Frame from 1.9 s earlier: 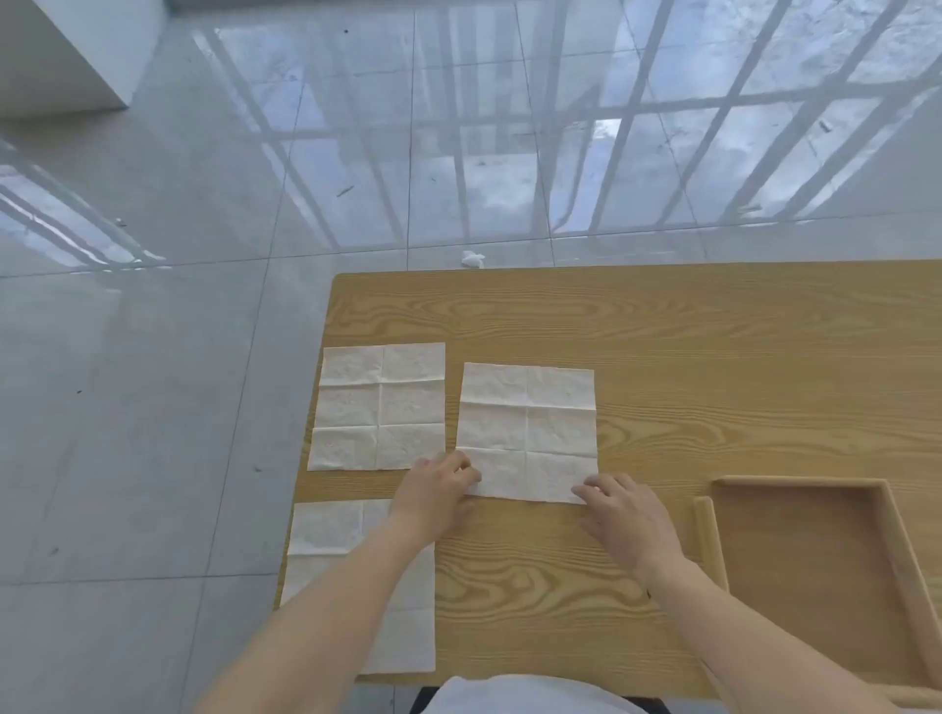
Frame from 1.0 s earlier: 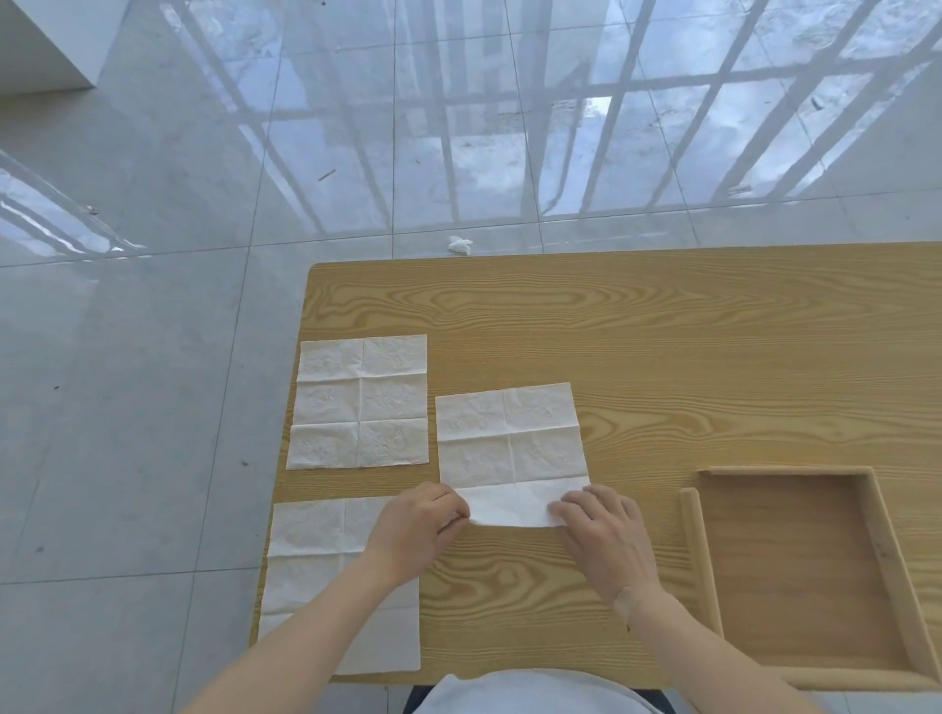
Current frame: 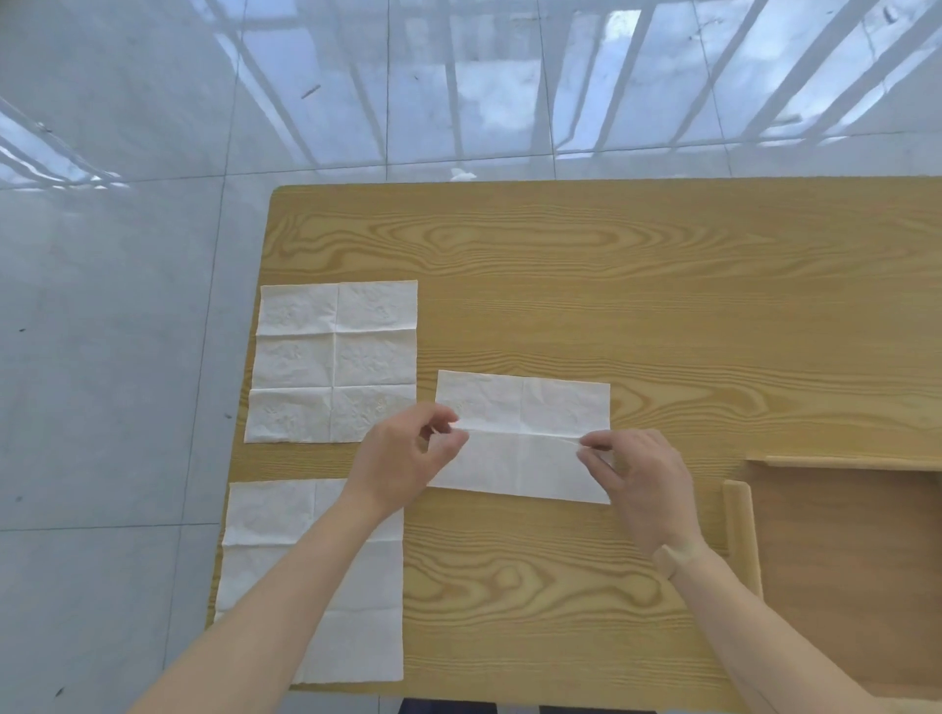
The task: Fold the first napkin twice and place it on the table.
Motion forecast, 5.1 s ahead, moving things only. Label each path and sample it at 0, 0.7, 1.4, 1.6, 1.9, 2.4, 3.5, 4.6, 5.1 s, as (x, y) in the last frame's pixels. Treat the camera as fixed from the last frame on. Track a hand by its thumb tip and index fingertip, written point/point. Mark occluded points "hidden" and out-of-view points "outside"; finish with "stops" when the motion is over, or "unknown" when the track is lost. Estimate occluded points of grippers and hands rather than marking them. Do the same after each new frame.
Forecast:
left hand: (458, 433)/(456, 423) (528, 517)/(509, 455) (485, 507)/(457, 447) (470, 472)/(458, 424) (447, 427)/(448, 402) (448, 416)/(447, 415) (529, 476)/(516, 421) (454, 445)/(456, 410) (464, 439)/(454, 437)
right hand: (584, 455)/(584, 448) (524, 518)/(537, 460) (570, 517)/(596, 458) (575, 496)/(593, 446) (574, 456)/(580, 430) (574, 445)/(575, 442) (531, 475)/(545, 419) (600, 528)/(638, 467) (601, 524)/(640, 465)

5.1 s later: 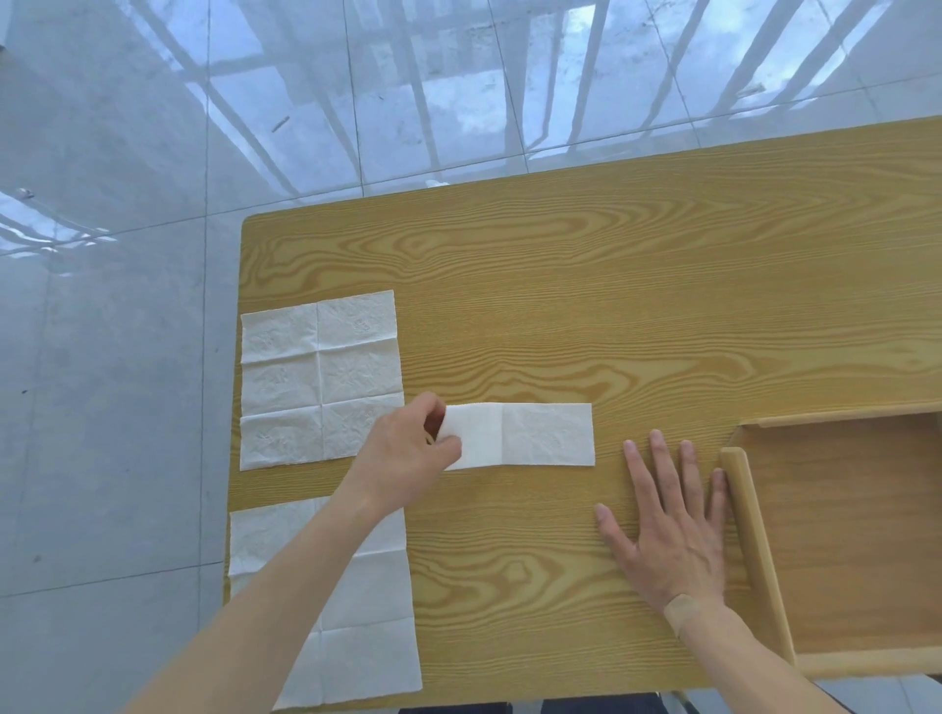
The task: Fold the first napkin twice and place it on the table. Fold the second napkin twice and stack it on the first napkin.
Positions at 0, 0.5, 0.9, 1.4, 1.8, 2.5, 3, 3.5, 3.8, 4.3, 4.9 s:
white paper napkin: (512, 434) (567, 429) (566, 425) (549, 425) (549, 412) stops
white paper napkin: (339, 601) (339, 601) (339, 601) (339, 601) (339, 601) (339, 601) (339, 601) (320, 602) (321, 622) (296, 627) (322, 586)
left hand: (453, 439)/(443, 438) (560, 432)/(545, 430) (594, 433)/(562, 434) (555, 515)/(547, 445) (546, 503)/(537, 452) (363, 700)/(350, 654) outside/(262, 706) outside/(262, 696) outside (217, 695)/(230, 686) (246, 606)/(249, 600)
right hand: (604, 508)/(636, 444) (603, 507)/(637, 443) (603, 507)/(637, 443) (604, 508)/(637, 443) (605, 508)/(636, 442) (535, 617)/(540, 561) outside/(405, 695) (418, 698)/(381, 674) (414, 710)/(381, 701) (368, 681)/(371, 675) (389, 600)/(385, 595)

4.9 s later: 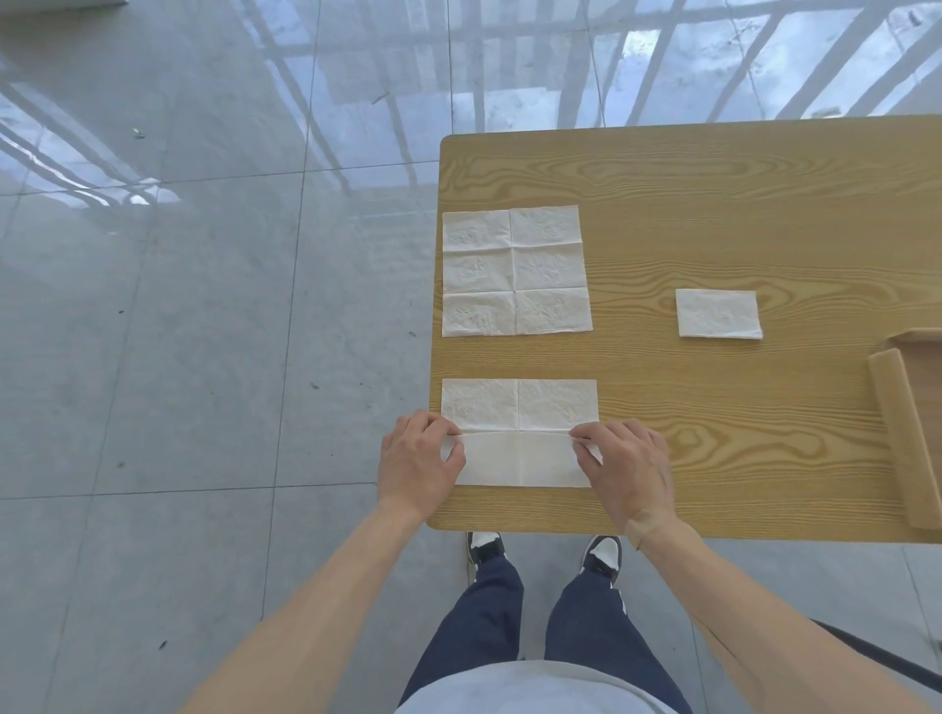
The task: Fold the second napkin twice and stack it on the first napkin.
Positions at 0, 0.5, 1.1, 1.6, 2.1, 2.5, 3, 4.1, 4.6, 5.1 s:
white paper napkin: (518, 433) (519, 431) (518, 432) (519, 435) (527, 395) (532, 405) (525, 415) stops
left hand: (454, 441)/(453, 438) (450, 446)/(445, 429) (455, 437)/(454, 427) (457, 431)/(455, 430) (459, 393)/(460, 393) (465, 427)/(468, 425) (456, 444)/(467, 429) (475, 441)/(445, 396) (478, 429)/(465, 384) (477, 429)/(464, 401)
right hand: (580, 446)/(577, 442) (585, 449)/(586, 429) (572, 443)/(572, 430) (566, 435)/(567, 424) (588, 392)/(588, 392) (597, 428)/(596, 423) (585, 435)/(576, 423) (573, 423)/(592, 376) (625, 438)/(645, 390) (633, 442)/(654, 392)

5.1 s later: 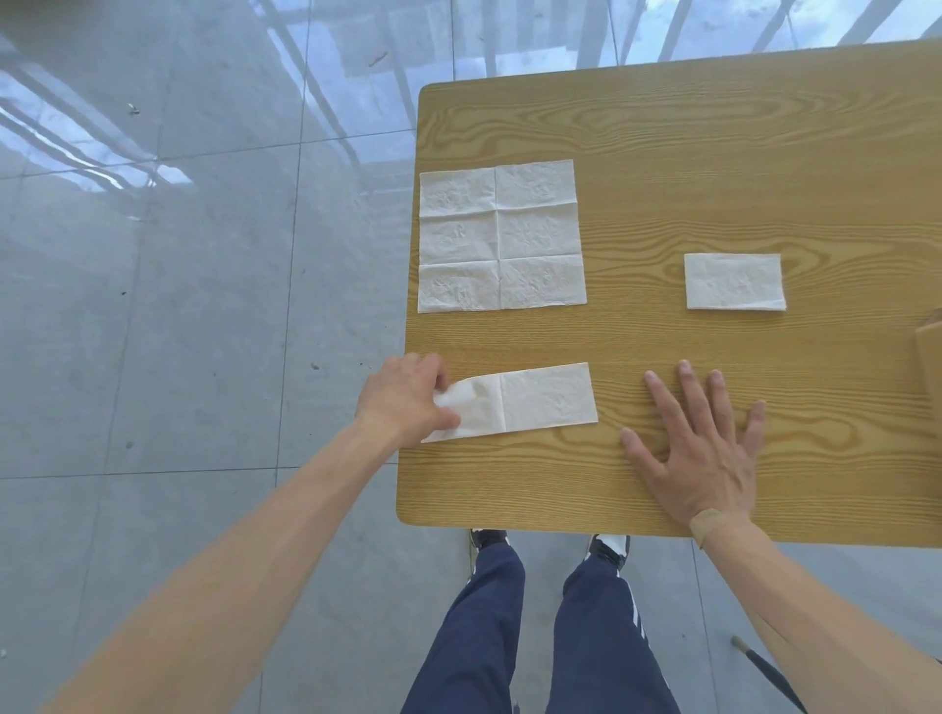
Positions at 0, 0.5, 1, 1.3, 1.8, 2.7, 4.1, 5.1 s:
white paper napkin: (505, 402) (504, 404) (530, 390) (562, 388) (569, 381) (536, 395) (651, 366) (768, 282)
left hand: (455, 415)/(441, 385) (449, 421)/(445, 387) (488, 381)/(482, 334) (555, 378)/(546, 333) (586, 381)/(559, 340) (516, 395)/(500, 371) (608, 355)/(601, 356) (710, 288)/(708, 290)
right hand: (630, 429)/(656, 373) (633, 428)/(656, 373) (633, 429)/(656, 372) (632, 429)/(657, 372) (630, 429)/(656, 372) (549, 397)/(553, 351) (679, 368)/(682, 361) (798, 283)/(801, 285)

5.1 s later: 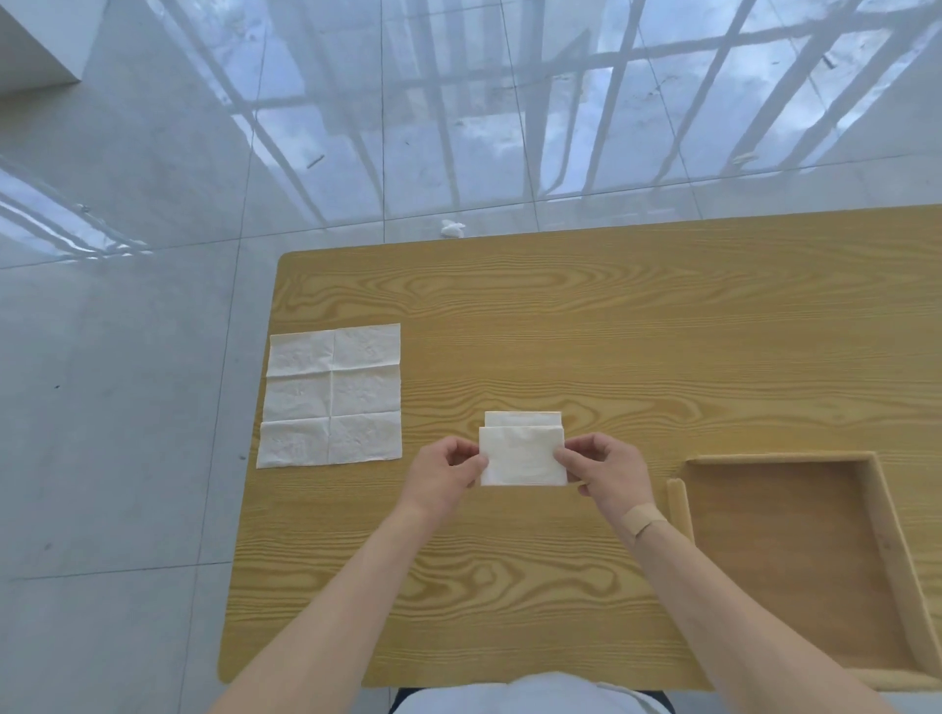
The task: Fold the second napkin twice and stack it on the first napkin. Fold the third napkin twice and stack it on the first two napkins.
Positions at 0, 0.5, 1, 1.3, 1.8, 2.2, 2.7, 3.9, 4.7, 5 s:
white paper napkin: (523, 456) (522, 440) stops
left hand: (485, 456)/(483, 459) (488, 435)/(483, 437) (490, 435)/(487, 436) (491, 436)/(486, 438) (492, 437)/(486, 440) (493, 436)/(483, 438) (495, 433)/(482, 440) (260, 512)/(266, 488) (266, 475)/(267, 460) (265, 468)/(265, 469)
right hand: (555, 451)/(560, 452) (555, 436)/(556, 436) (556, 430)/(560, 433) (557, 429)/(561, 433) (558, 431)/(561, 432) (559, 429)/(562, 433) (557, 428)/(569, 433) (371, 499)/(383, 483) (377, 459)/(381, 449) (376, 457)/(380, 458)

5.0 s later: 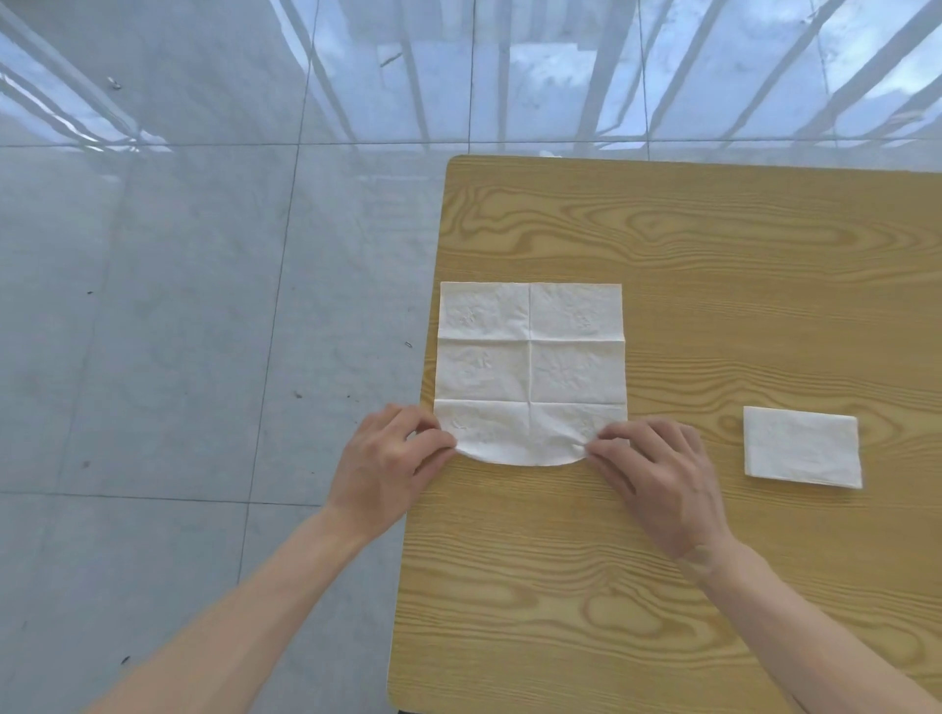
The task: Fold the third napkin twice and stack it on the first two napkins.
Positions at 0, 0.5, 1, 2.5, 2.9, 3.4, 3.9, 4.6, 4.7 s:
white paper napkin: (530, 372) (531, 390) (530, 405) (524, 404) (525, 405) (547, 364) (547, 421) stops
left hand: (450, 446)/(445, 446) (445, 459)/(449, 455) (442, 440)/(446, 438) (455, 408)/(455, 393) (452, 399)/(453, 398) (459, 362)/(459, 367) (462, 437)/(457, 446) (562, 452)/(535, 388) (561, 453)/(534, 389)
right hand: (598, 450)/(600, 450) (613, 467)/(612, 464) (606, 457)/(610, 451) (603, 421)/(604, 407) (605, 416)/(608, 414) (649, 382)/(651, 382) (639, 455)/(637, 450) (554, 451)/(565, 395) (551, 452)/(563, 394)

